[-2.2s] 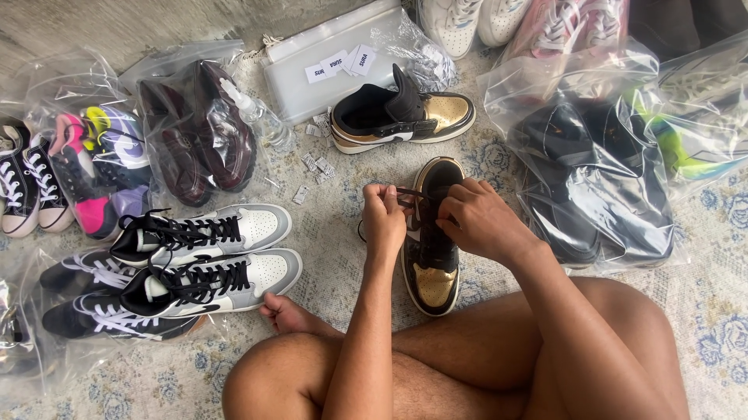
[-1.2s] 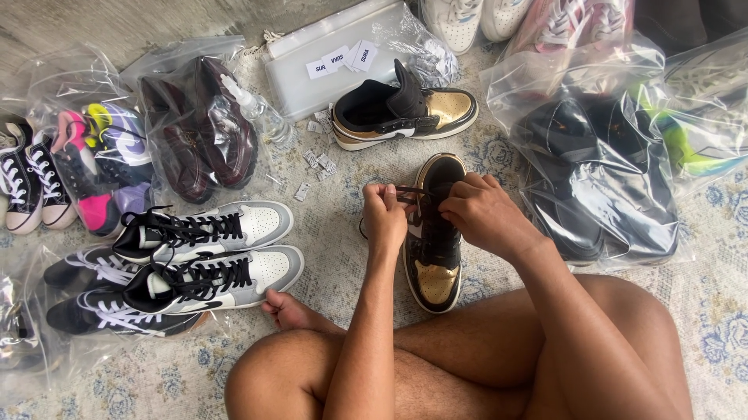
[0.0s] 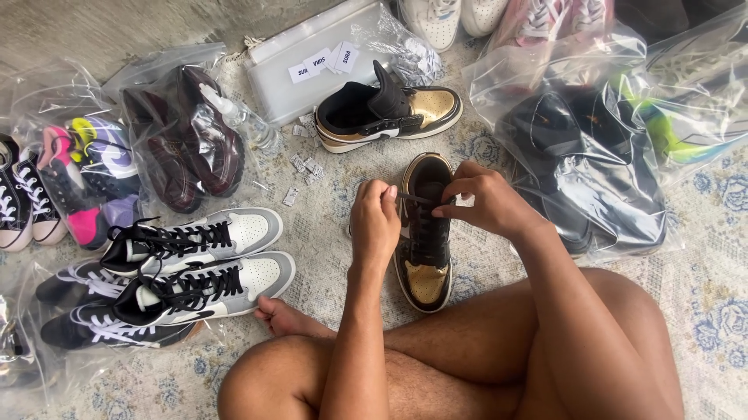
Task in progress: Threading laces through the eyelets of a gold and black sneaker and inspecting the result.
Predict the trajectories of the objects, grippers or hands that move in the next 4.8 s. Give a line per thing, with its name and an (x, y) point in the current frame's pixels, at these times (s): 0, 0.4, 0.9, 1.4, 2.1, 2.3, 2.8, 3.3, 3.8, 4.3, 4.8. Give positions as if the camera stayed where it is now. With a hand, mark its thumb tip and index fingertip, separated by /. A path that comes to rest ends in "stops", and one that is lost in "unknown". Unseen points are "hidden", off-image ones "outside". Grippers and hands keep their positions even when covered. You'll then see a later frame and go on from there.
black shoelace: (425, 207) (427, 203) (420, 224) (425, 234) (419, 237) (423, 235) (426, 242) (404, 257) (408, 254) (409, 238) (424, 224)
left hand: (388, 188)/(392, 199) (384, 187)/(384, 197) (450, 247)/(443, 256) (418, 214)/(401, 213) (398, 203)/(399, 206) (412, 222)/(405, 213) (420, 276)/(421, 285) (331, 336)/(323, 345) (442, 411)/(427, 412) (441, 336)/(436, 323) (414, 246)/(426, 238)
right hand: (440, 213)/(445, 202) (449, 214)/(445, 196) (432, 220)/(440, 242) (451, 229)/(447, 240) (432, 244)/(447, 244) (441, 232)/(448, 238) (453, 221)/(450, 250) (474, 303)/(470, 318) (460, 383)/(419, 371) (376, 310)/(347, 277) (441, 261)/(434, 254)

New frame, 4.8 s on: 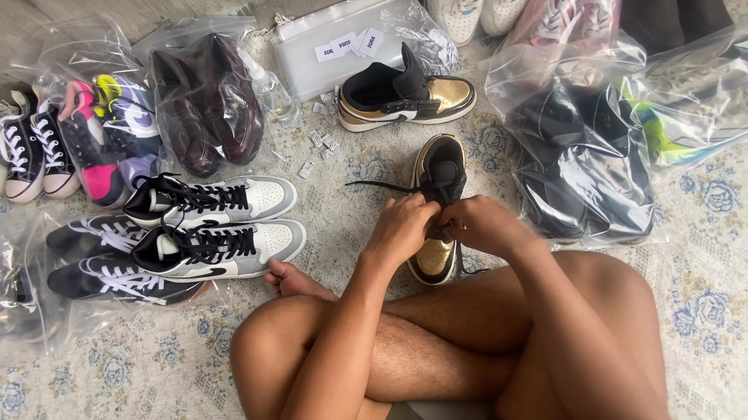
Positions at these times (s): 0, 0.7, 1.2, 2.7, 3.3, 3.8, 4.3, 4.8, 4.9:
left hand: (424, 220)/(436, 213) (422, 222)/(431, 218) (423, 224)/(430, 221) (431, 220)/(436, 217) (418, 216)/(431, 211) (439, 224)/(436, 221) (431, 215)/(424, 226) stops
right hand: (450, 234)/(442, 228) (452, 223)/(453, 226) (452, 229)/(455, 229) (455, 227)/(454, 225) (453, 228)/(457, 227) (452, 229)/(456, 228) (466, 216)/(475, 225) (456, 222)/(462, 228) (454, 220)/(461, 227)

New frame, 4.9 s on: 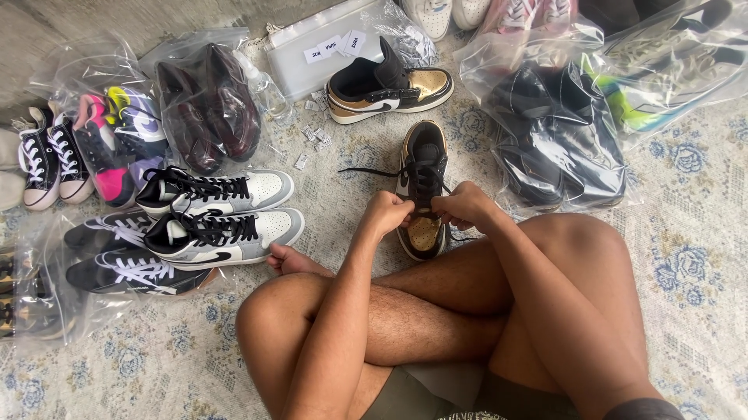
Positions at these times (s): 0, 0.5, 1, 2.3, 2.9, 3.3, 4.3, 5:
left hand: (410, 209)/(408, 217) (411, 208)/(408, 215) (410, 204)/(410, 211) (412, 202)/(412, 201) (409, 204)/(411, 200) (416, 207)/(415, 198) (426, 210)/(423, 209) (409, 201)/(403, 207)
right hand: (434, 208)/(442, 215) (433, 208)/(437, 215) (433, 202)/(436, 209) (438, 206)/(435, 205) (434, 204)/(438, 198) (448, 193)/(444, 192) (435, 194)/(438, 192) (440, 203)/(445, 210)

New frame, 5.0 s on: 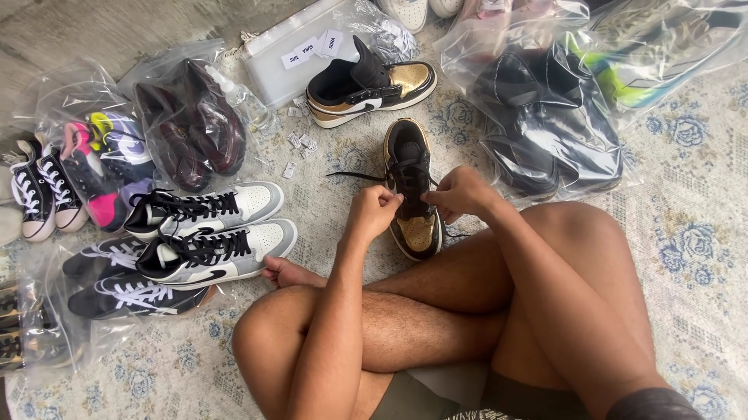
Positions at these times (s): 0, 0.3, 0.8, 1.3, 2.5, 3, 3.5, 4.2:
left hand: (399, 200)/(394, 206) (402, 201)/(405, 198) (403, 195)/(403, 199) (395, 201)/(402, 196) (402, 198)/(403, 207) (398, 205)/(401, 211) (399, 192)/(405, 190) (395, 201)/(400, 196)
right hand: (430, 199)/(437, 206) (424, 199)/(420, 196) (426, 195)/(426, 196) (416, 200)/(422, 196) (421, 201)/(424, 208) (419, 202)/(426, 211) (421, 193)/(420, 192) (417, 196)/(419, 197)

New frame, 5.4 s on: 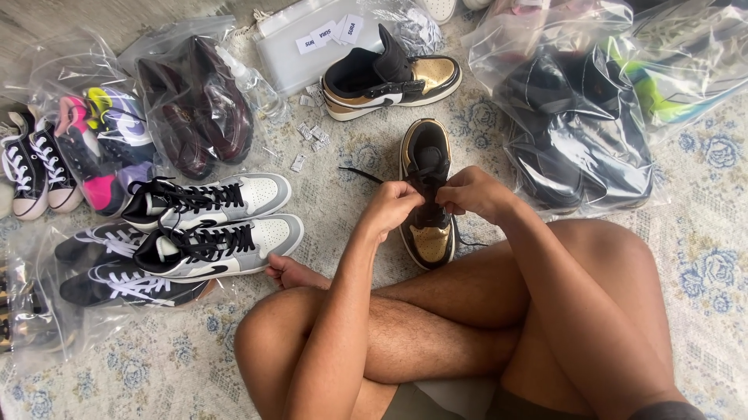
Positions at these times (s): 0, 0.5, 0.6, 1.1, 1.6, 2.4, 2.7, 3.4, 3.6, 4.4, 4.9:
left hand: (420, 202)/(421, 205) (419, 189)/(427, 181) (418, 187)/(425, 180) (415, 185)/(420, 184) (417, 183)/(414, 185) (420, 193)/(421, 196) (425, 198)/(422, 201) (419, 179)/(424, 177) (416, 175)/(418, 177) (412, 175)/(408, 188) (416, 174)/(407, 182)
right hand: (434, 199)/(439, 205) (440, 189)/(439, 187) (439, 188)/(437, 183) (439, 183)/(448, 183) (445, 183)/(454, 186) (438, 196)/(439, 202) (443, 198)/(445, 202) (440, 178)/(440, 178) (438, 177)/(445, 178) (442, 182)/(453, 194) (445, 174)/(448, 184)

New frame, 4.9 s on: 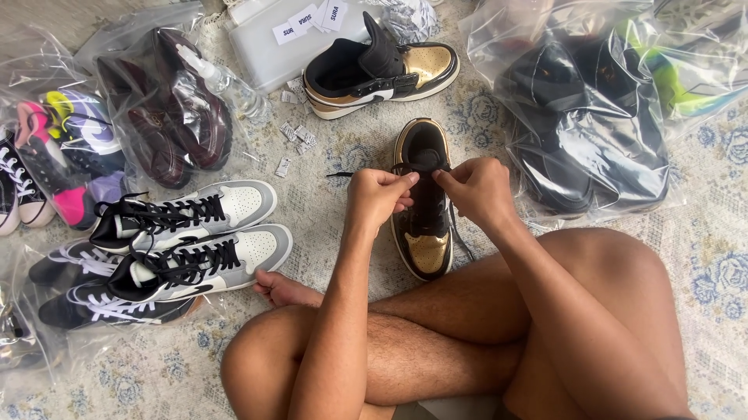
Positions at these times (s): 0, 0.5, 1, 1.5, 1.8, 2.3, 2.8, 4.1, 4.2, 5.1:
black shoelace: (425, 183) (428, 184) (430, 188) (430, 187) (431, 188) (429, 183) (432, 179) (425, 182) (422, 185) (405, 213)
left hand: (412, 179)/(403, 186) (415, 182)/(411, 185) (421, 190)/(415, 191) (419, 188)/(415, 189) (424, 193)/(421, 196) (399, 171)/(399, 153) (382, 167)/(389, 168) (390, 169)/(384, 182) (374, 175)/(371, 191) (420, 358)/(421, 354)
right hand: (444, 178)/(447, 187) (441, 182)/(443, 189) (442, 190)/(443, 197) (444, 181)/(446, 194) (446, 187)/(445, 196) (460, 185)/(455, 162) (483, 174)/(481, 177) (484, 133)/(487, 159) (507, 136)/(508, 165) (358, 363)/(356, 360)

